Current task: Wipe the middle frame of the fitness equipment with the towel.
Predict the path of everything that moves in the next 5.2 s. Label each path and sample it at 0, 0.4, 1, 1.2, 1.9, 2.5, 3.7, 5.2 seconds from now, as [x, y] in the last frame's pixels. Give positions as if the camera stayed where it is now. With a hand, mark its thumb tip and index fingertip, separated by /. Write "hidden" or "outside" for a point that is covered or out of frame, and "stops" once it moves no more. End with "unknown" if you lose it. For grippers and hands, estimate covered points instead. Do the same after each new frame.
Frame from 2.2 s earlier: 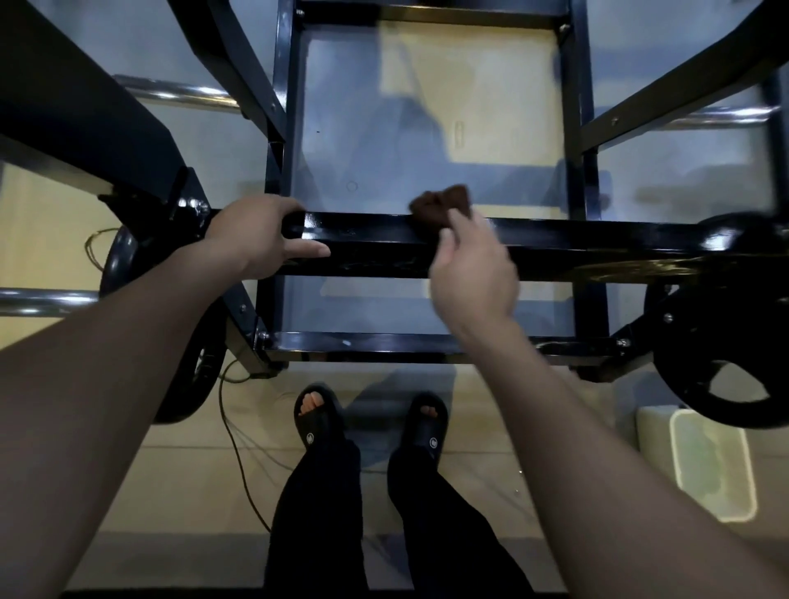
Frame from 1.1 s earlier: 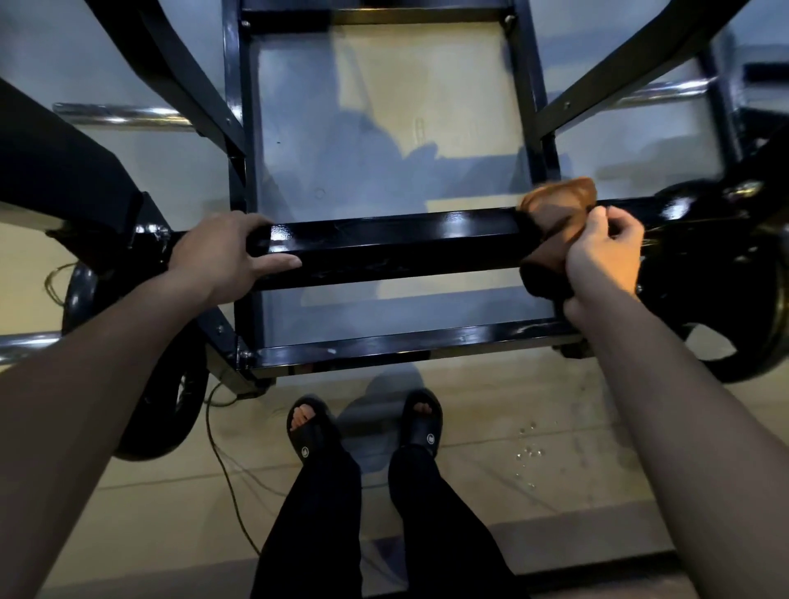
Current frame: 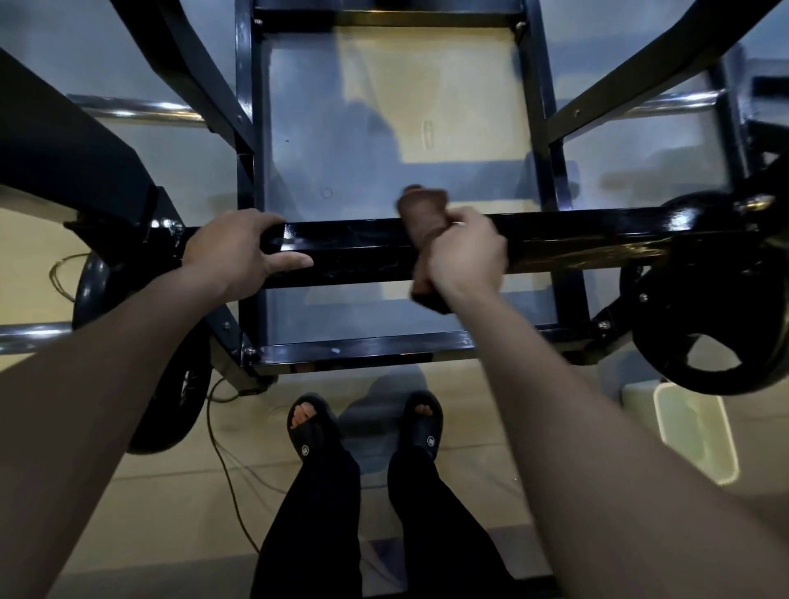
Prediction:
brown towel: [425, 241] [372, 246] [326, 221] [267, 221] [264, 225] [290, 220] [207, 222] [405, 272]
left hand: [317, 256]/[287, 219] [313, 263]/[272, 218] [166, 231]/[98, 222] [140, 211]/[113, 220] [143, 212]/[115, 222] [143, 212]/[111, 218] [144, 213]/[110, 218] [302, 307]/[259, 223]
right hand: [454, 233]/[442, 215] [389, 232]/[377, 221] [323, 257]/[328, 237] [252, 247]/[270, 237] [275, 270]/[255, 239] [296, 254]/[293, 236] [235, 267]/[208, 234] [412, 255]/[417, 277]

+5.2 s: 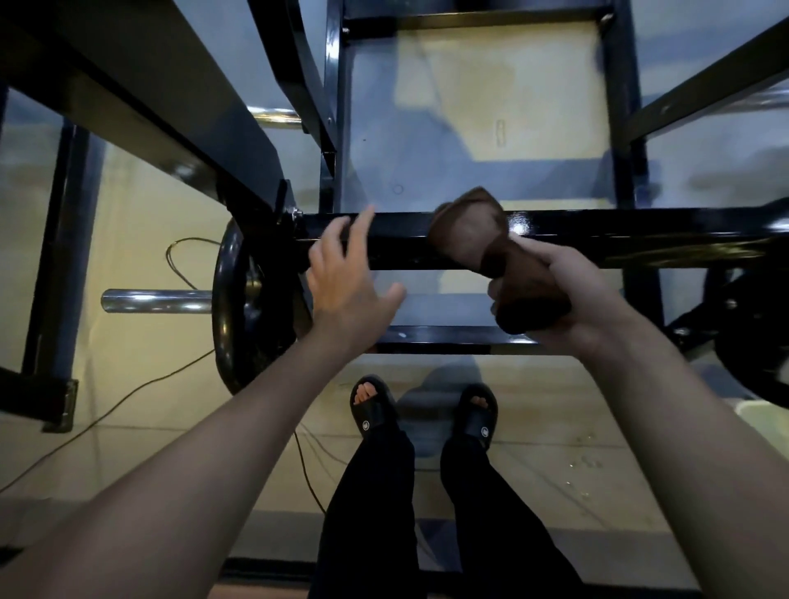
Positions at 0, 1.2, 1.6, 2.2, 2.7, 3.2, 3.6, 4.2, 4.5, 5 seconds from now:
brown towel: [496, 256] [486, 276] [489, 293] [484, 291] [494, 286] [479, 307] [483, 303] [480, 286] [490, 293] [509, 279]
left hand: [398, 283]/[369, 211] [456, 292]/[476, 313] [479, 247]/[497, 262] [455, 255]/[496, 276] [436, 252]/[466, 260] [431, 239]/[497, 272] [481, 275]/[482, 270] [492, 267]/[496, 274] [484, 268]/[474, 264] [472, 258]/[481, 274]
right hand: [502, 241]/[507, 260] [504, 270]/[496, 261] [501, 276]/[488, 256] [478, 284]/[490, 261] [544, 256]/[517, 259] [490, 281]/[475, 275] [503, 284]/[513, 257] [479, 287]/[470, 278] [502, 281]/[505, 264] [503, 279]/[500, 279]

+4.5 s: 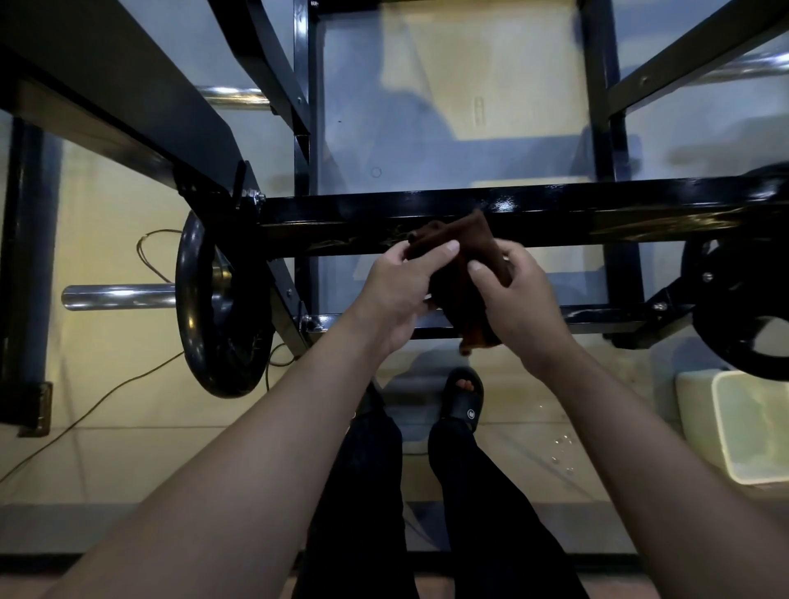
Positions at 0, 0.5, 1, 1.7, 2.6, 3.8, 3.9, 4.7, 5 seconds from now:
brown towel: [462, 274] [481, 259] [468, 283] [531, 186] [307, 194] [294, 198] [346, 197] [279, 200] [359, 202]
left hand: [454, 248]/[446, 244] [443, 238]/[453, 254] [473, 237]/[468, 249] [292, 200]/[196, 197] [228, 152]/[196, 177] [232, 156]/[198, 171] [247, 172]/[191, 182] [264, 245]/[234, 247] [235, 194]/[203, 192]
right hand: [474, 261]/[477, 243] [475, 259]/[473, 259] [477, 247]/[462, 261] [532, 199]/[559, 165] [329, 209]/[316, 187] [311, 219]/[302, 196] [362, 218]/[351, 192] [297, 217]/[295, 183] [377, 214]/[365, 184]

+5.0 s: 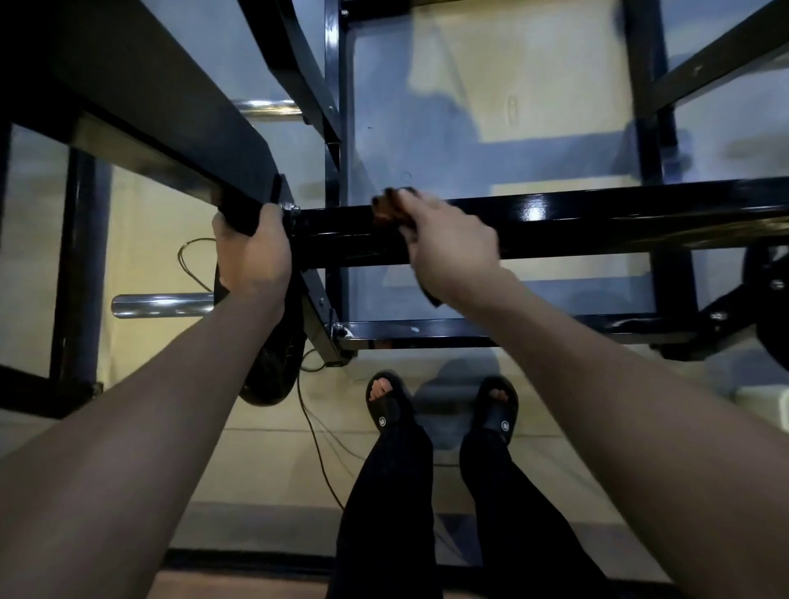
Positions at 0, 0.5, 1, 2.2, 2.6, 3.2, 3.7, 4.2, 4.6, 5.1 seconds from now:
brown towel: [393, 212] [300, 206] [510, 209] [703, 198] outside outside outside outside outside [699, 307]
left hand: [271, 208]/[240, 206] [266, 194]/[241, 214] [302, 268]/[288, 272] [600, 207]/[580, 175] [616, 193]/[584, 204] [622, 163]/[587, 201] [629, 163]/[584, 197] [638, 168]/[600, 188] [745, 253]/[735, 260] [718, 259]/[690, 257]
right hand: [411, 224]/[399, 194] [312, 226]/[313, 197] [514, 217]/[516, 184] [723, 193]/[737, 161] outside outside outside outside outside outside/[753, 281]

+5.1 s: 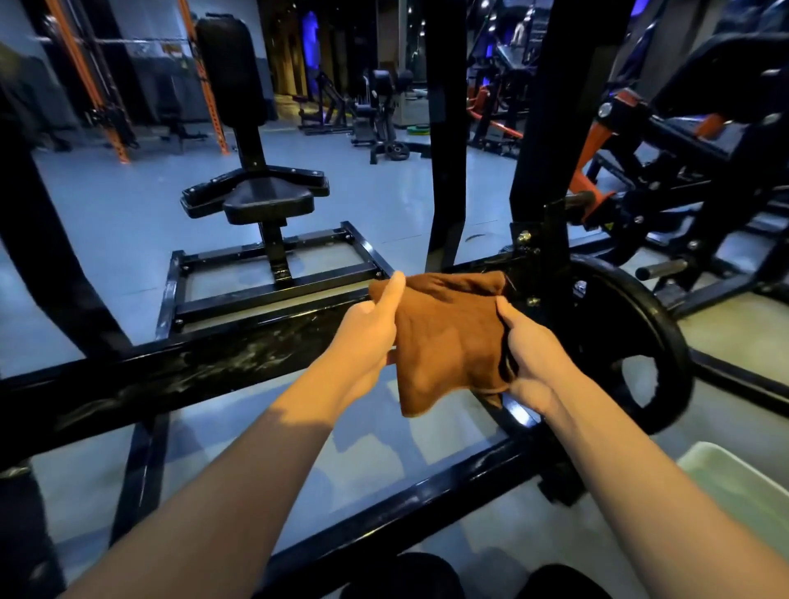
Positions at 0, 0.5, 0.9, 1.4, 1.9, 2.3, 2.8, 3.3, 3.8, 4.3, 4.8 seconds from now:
brown towel: [448, 337] [446, 364] [434, 359] [455, 348] [458, 370] [469, 347] [460, 350] [528, 290] [521, 281] [506, 305] [520, 296]
left hand: [403, 272]/[410, 300] [417, 306]/[421, 307] [441, 320]/[445, 321] [446, 315]/[458, 339] [435, 314]/[442, 317] [449, 314]/[443, 331] [465, 309]/[467, 318] [368, 350]/[350, 274] [363, 348]/[350, 286] [361, 342]/[347, 285] [352, 348]/[343, 292]
right hand: [495, 294]/[468, 309] [479, 333]/[471, 336] [429, 363]/[420, 329] [459, 337]/[463, 325] [459, 328]/[434, 340] [470, 331]/[466, 341] [461, 342]/[457, 321] [541, 285]/[543, 276] [531, 276]/[540, 261] [514, 301]/[519, 283] [531, 289]/[529, 279]

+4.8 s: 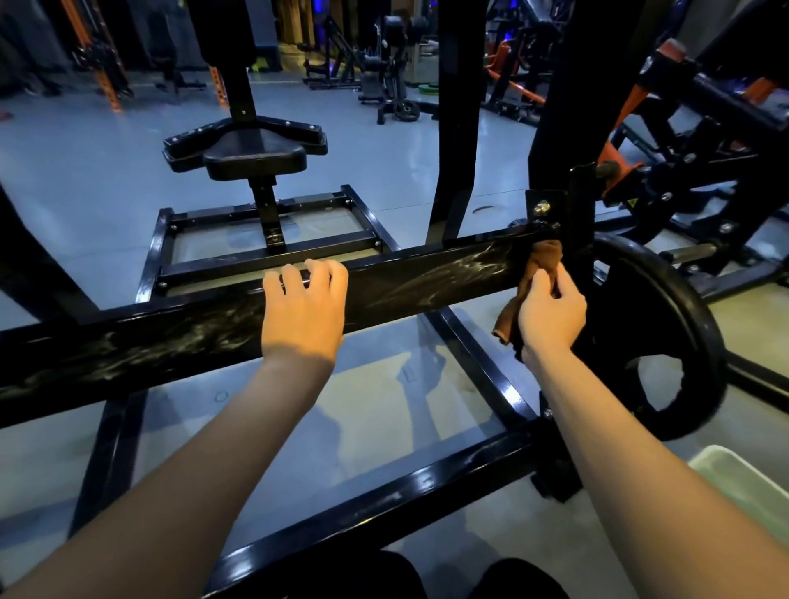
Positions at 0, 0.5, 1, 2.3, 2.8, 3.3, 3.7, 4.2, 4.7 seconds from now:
brown towel: [533, 278] [494, 275] [477, 289] [517, 274] [498, 271] [511, 281] [520, 280] [507, 257] [494, 286]
left hand: [329, 330]/[319, 263] [341, 330]/[324, 260] [346, 327]/[326, 256] [329, 333]/[321, 263] stops
right hand: [546, 270]/[544, 258] [508, 267]/[499, 262] [487, 292]/[498, 265] [531, 277]/[542, 249] [504, 279]/[513, 247] [519, 287]/[527, 256] [534, 282]/[543, 256] [520, 255]/[531, 227] [502, 297]/[505, 265]

